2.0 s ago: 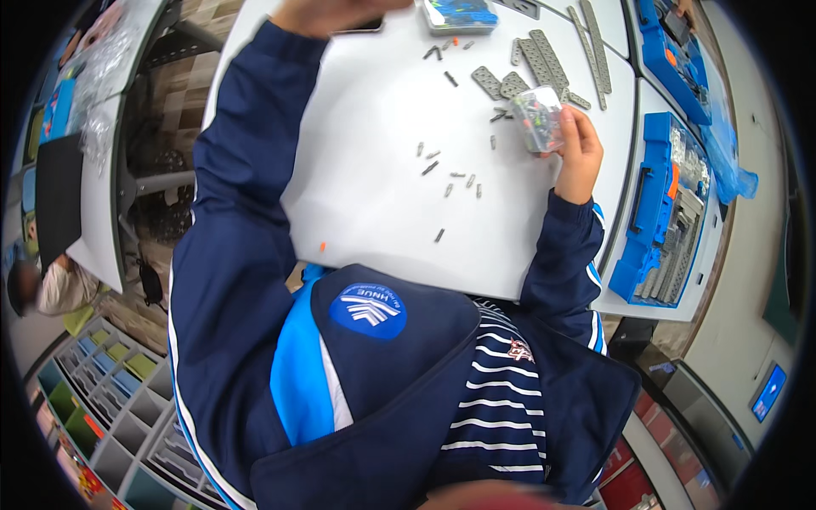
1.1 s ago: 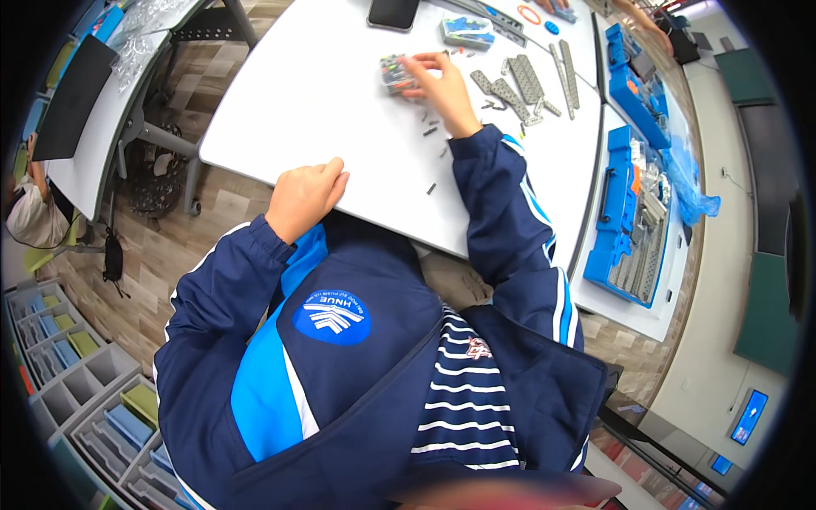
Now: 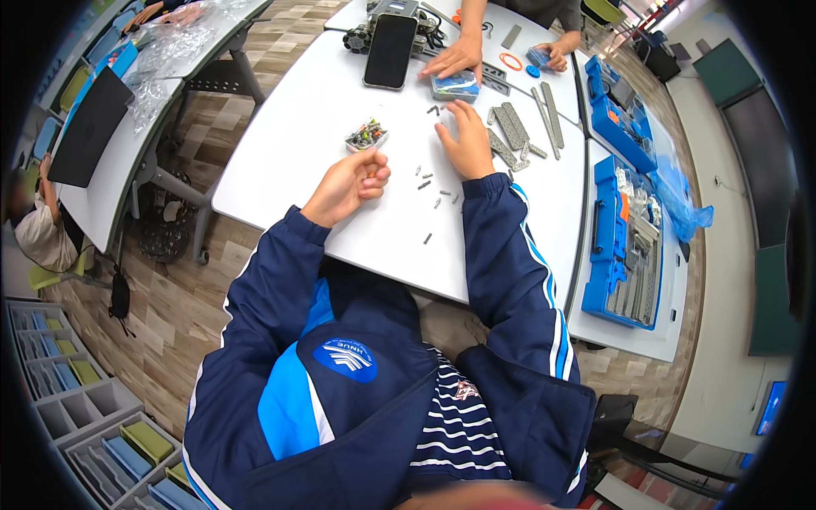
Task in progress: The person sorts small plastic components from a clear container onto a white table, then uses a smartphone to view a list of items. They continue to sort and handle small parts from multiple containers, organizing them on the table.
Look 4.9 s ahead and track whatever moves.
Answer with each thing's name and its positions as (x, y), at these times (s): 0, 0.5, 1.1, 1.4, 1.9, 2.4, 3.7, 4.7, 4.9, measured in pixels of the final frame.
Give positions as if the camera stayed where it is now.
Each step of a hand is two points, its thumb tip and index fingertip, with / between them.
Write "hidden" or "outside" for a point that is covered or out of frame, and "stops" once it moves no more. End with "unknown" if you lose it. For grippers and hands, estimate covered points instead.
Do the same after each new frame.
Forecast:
bunch of small connector pins: (432, 189) (432, 189) (432, 189) (432, 189) (444, 205) (442, 201) (458, 244) (434, 212) (430, 212)
left hand: (373, 147)/(380, 162) (375, 128)/(384, 124) (369, 123)/(382, 115) (407, 139)/(412, 129) (446, 196)/(442, 150) (430, 261)/(430, 184) (457, 260)/(481, 202) (418, 230)/(426, 203) (373, 186)/(363, 150)
right hand: (437, 125)/(449, 106) (417, 131)/(424, 112) (485, 150)/(489, 134) (475, 183)/(497, 158) (463, 178)/(478, 150) (455, 181)/(464, 155) (460, 255)/(481, 218) (422, 236)/(444, 189) (408, 226)/(442, 186)

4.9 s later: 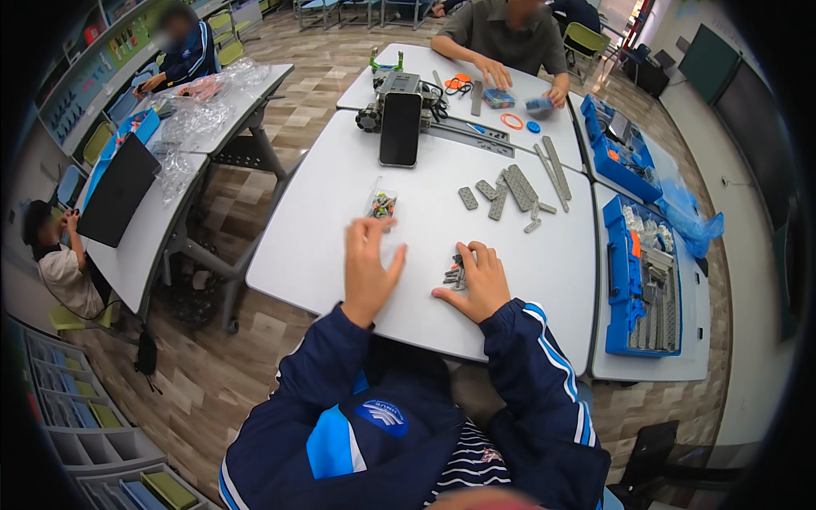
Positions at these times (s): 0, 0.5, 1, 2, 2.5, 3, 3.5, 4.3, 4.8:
small clear plastic parts box: (381, 207) (381, 209) (390, 215) (395, 228) (411, 231) (408, 222) stops
bunch of small connector pins: (455, 273) hidden hidden hidden (465, 254) (457, 251) (460, 250) (466, 250) (467, 250)
left hand: (402, 254)/(391, 222) (388, 229)/(365, 194) (384, 217)/(376, 201) (401, 226)/(392, 204) (389, 217)/(393, 205) (377, 218)/(381, 201) (372, 212)/(378, 199) (441, 287)/(439, 251) (456, 261)/(463, 236)
right hand: (437, 288)/(464, 248) (439, 249)/(451, 244) (437, 231)/(453, 235) (396, 194)/(409, 201) (424, 189)/(426, 200) (443, 263)/(470, 237) (411, 240)/(429, 225) (463, 242)/(472, 232) (461, 260)/(466, 241)

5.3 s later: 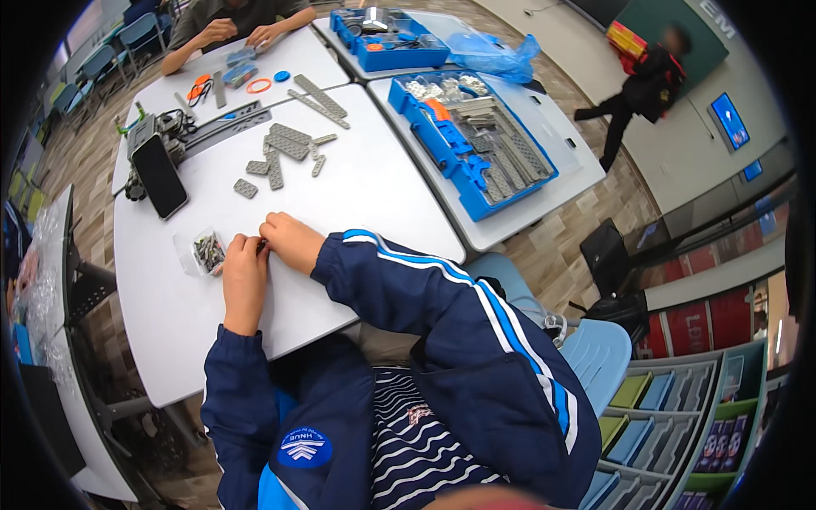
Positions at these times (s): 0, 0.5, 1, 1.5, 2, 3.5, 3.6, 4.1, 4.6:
bunch of small connector pins: (263, 245) (262, 249) (256, 251) (203, 239) hidden hidden hidden hidden hidden
left hand: (264, 248)/(261, 241) (256, 254)/(255, 253) (255, 250)/(254, 245) (207, 245)/(200, 231) (196, 255)/(192, 244) (221, 253)/(211, 241) (208, 246)/(200, 239) (208, 256)/(205, 253) (200, 262)/(175, 243)
right hand: (271, 245)/(265, 238) (272, 250)/(266, 244) (265, 245)/(263, 240) (213, 237)/(212, 229) (231, 223)/(222, 212) (264, 255)/(261, 251) (240, 246)/(236, 242) (212, 244)/(207, 242) (225, 261)/(211, 250)

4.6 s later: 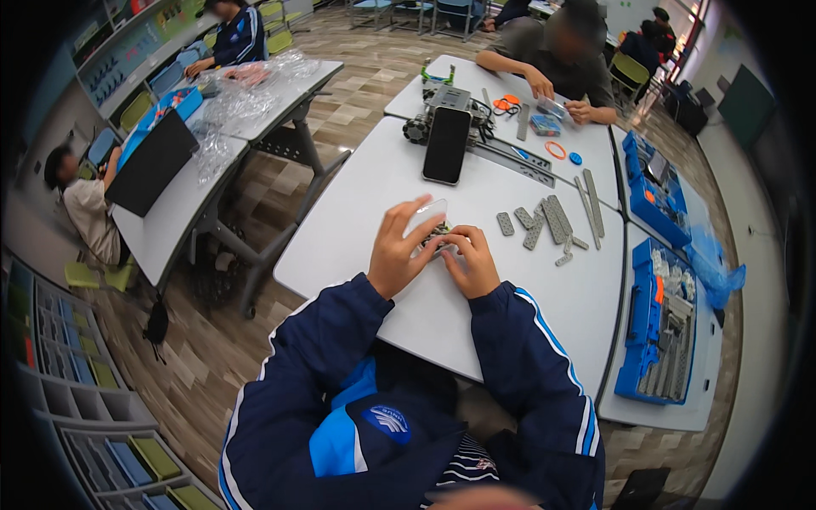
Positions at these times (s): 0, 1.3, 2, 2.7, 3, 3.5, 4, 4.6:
small clear plastic parts box: (433, 232) (486, 246) (620, 214) (613, 215) (610, 209) stops
left hand: (436, 240)/(436, 210) (471, 257)/(476, 210) (533, 252)/(531, 209) (527, 241)/(536, 213) (531, 231)/(540, 203) (439, 149)/(427, 140) (437, 161)/(437, 147) (427, 152)/(430, 153)
right hand: (446, 255)/(446, 238) (485, 257)/(497, 220) (609, 216)/(632, 215) (604, 217)/(625, 213) (603, 211)/(622, 205) stops

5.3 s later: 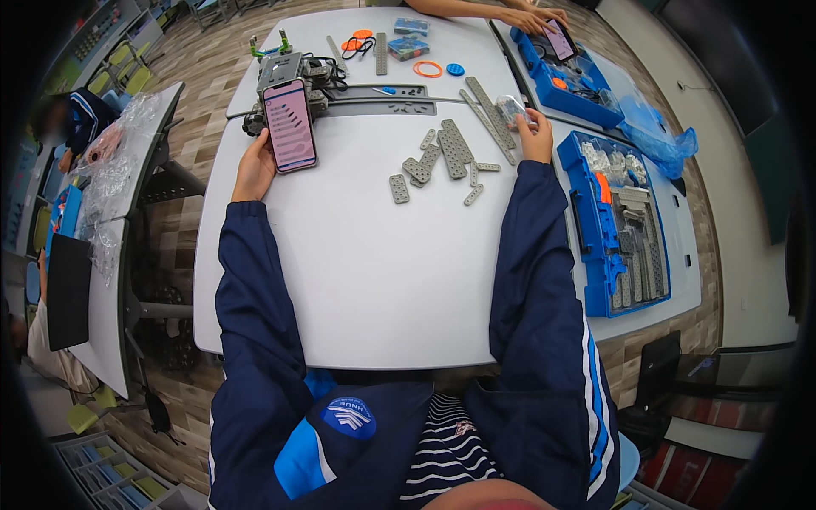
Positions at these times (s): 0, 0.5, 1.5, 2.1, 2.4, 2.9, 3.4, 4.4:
right hand: (516, 114)/(526, 108) (515, 114)/(525, 108) (515, 114)/(525, 109) (516, 85)/(532, 69) (314, 396)/(315, 389) (316, 374)/(317, 371) stops

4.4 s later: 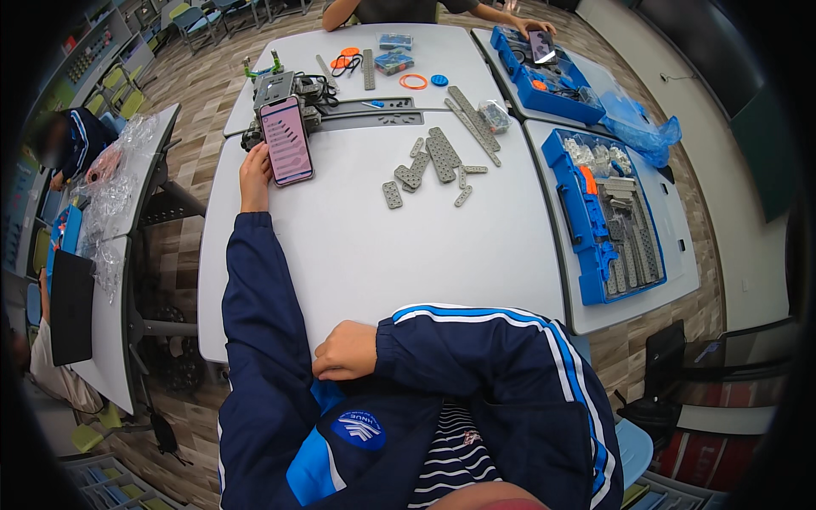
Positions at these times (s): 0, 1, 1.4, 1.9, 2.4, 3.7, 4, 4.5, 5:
smartphone: (286, 140) (288, 141) (285, 143) (285, 143) (291, 141) (248, 57) (281, 63) (266, 71) (251, 79)
left hand: (263, 146)/(270, 141) (276, 147)/(275, 139) (270, 144)/(276, 143) (270, 144)/(270, 141) (280, 152)/(281, 140) (296, 51)/(208, 64) (327, 61)/(252, 61) (304, 72)/(241, 67) (289, 77)/(230, 79)
right hand: (326, 378)/(324, 375) (326, 378)/(325, 375) (320, 369)/(318, 367) (320, 367)/(318, 365) (325, 365)/(322, 363) (388, 124)/(372, 121) (391, 102)/(349, 103) (363, 119)/(344, 133) (358, 124)/(344, 135)

